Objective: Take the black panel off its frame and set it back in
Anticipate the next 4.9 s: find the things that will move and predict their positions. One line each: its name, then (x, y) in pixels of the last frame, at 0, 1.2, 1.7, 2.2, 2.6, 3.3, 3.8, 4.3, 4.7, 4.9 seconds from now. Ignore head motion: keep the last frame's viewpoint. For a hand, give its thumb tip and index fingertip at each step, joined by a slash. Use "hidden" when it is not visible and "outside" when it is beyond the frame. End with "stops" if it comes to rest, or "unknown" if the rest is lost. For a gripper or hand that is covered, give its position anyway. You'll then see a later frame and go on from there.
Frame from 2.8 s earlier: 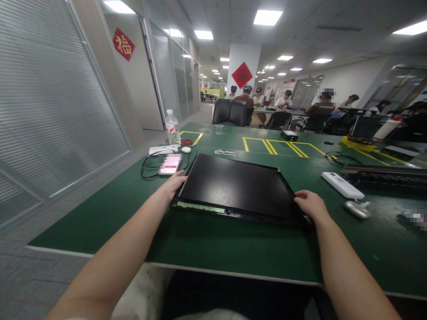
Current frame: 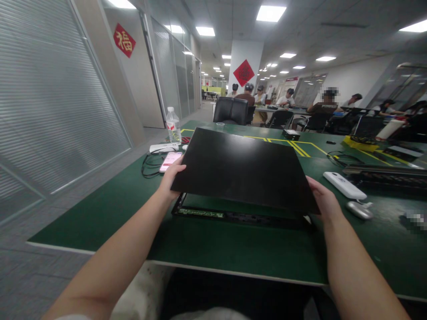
thin black display panel: (244, 167) (311, 171) (342, 180) (331, 178) (323, 176) (321, 175) (321, 175) (321, 175) (322, 175) (327, 175)
left hand: (188, 167)/(193, 152) (206, 178)/(205, 176) (208, 182)/(207, 180) (215, 197)/(216, 190) (216, 225)/(227, 206) (216, 223)/(227, 209) (217, 221)/(227, 210) (218, 222)/(226, 210) (223, 217)/(226, 208) (223, 210)/(224, 205)
right hand: (308, 180)/(301, 175) (347, 188)/(345, 179) (351, 193)/(392, 190) unknown

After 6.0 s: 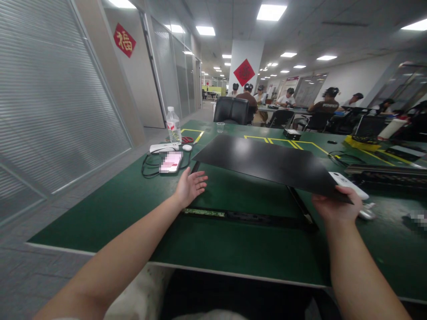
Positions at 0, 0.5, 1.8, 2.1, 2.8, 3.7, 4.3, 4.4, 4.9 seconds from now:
thin black display panel: (267, 163) (257, 170) (232, 173) (237, 175) (239, 177) stops
left hand: (191, 168)/(204, 173) (187, 165)/(197, 164) (184, 167)/(188, 159) (190, 171)/(194, 160) (193, 173)/(197, 163) (194, 176)/(197, 169) (193, 175)/(195, 171) stops
right hand: (336, 189)/(336, 178) (328, 189)/(320, 169) (303, 186)/(299, 183) (305, 187)/(301, 185) (304, 188)/(303, 187) (298, 191)/(297, 192) (297, 193)/(295, 196) stops

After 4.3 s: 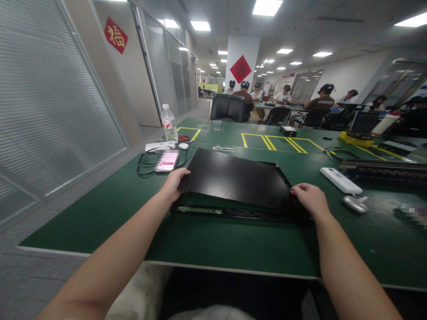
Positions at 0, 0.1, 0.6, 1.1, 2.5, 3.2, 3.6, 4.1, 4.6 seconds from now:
left hand: (190, 174)/(191, 169) (191, 174)/(191, 169) (191, 174)/(191, 171) (192, 174)/(193, 168) (194, 180)/(191, 177) (193, 185)/(188, 182) stops

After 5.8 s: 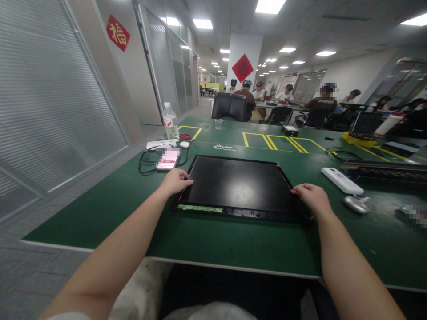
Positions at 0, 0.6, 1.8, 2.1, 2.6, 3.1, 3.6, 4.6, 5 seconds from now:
left hand: (192, 182)/(189, 181) (191, 182)/(189, 182) (187, 182)/(191, 177) (182, 183)/(189, 176) (185, 180)/(186, 174) (184, 181)/(179, 183) (181, 178)/(180, 183) (188, 167)/(182, 163) (192, 171)/(187, 162)

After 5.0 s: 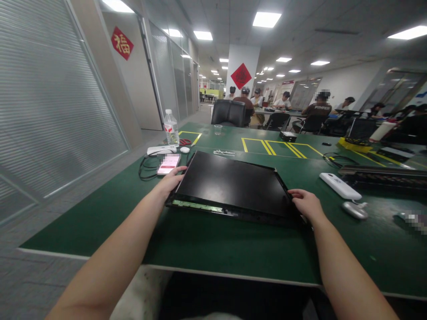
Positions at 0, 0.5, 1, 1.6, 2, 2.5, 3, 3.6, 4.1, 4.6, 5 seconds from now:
thin black display panel: (234, 181) (235, 182) (235, 181) (235, 179) (237, 177) (239, 169) (246, 172) (294, 170) (328, 177) (325, 178) (323, 178)
left hand: (192, 176)/(187, 167) (196, 172)/(191, 172) (196, 172)/(192, 173) (192, 168)/(193, 166) (193, 174)/(195, 161) (191, 171)/(194, 156) (189, 167)/(191, 163) (191, 182)/(193, 178) (183, 188)/(188, 179) (181, 189)/(188, 182) (182, 189)/(188, 183)
right hand: (294, 201)/(288, 194) (294, 200)/(288, 194) (295, 201)/(289, 194) (294, 201)/(287, 194) (291, 195)/(288, 190) (292, 186)/(292, 186) (311, 187)/(303, 174) (318, 189)/(323, 177) (331, 191)/(358, 186) unknown

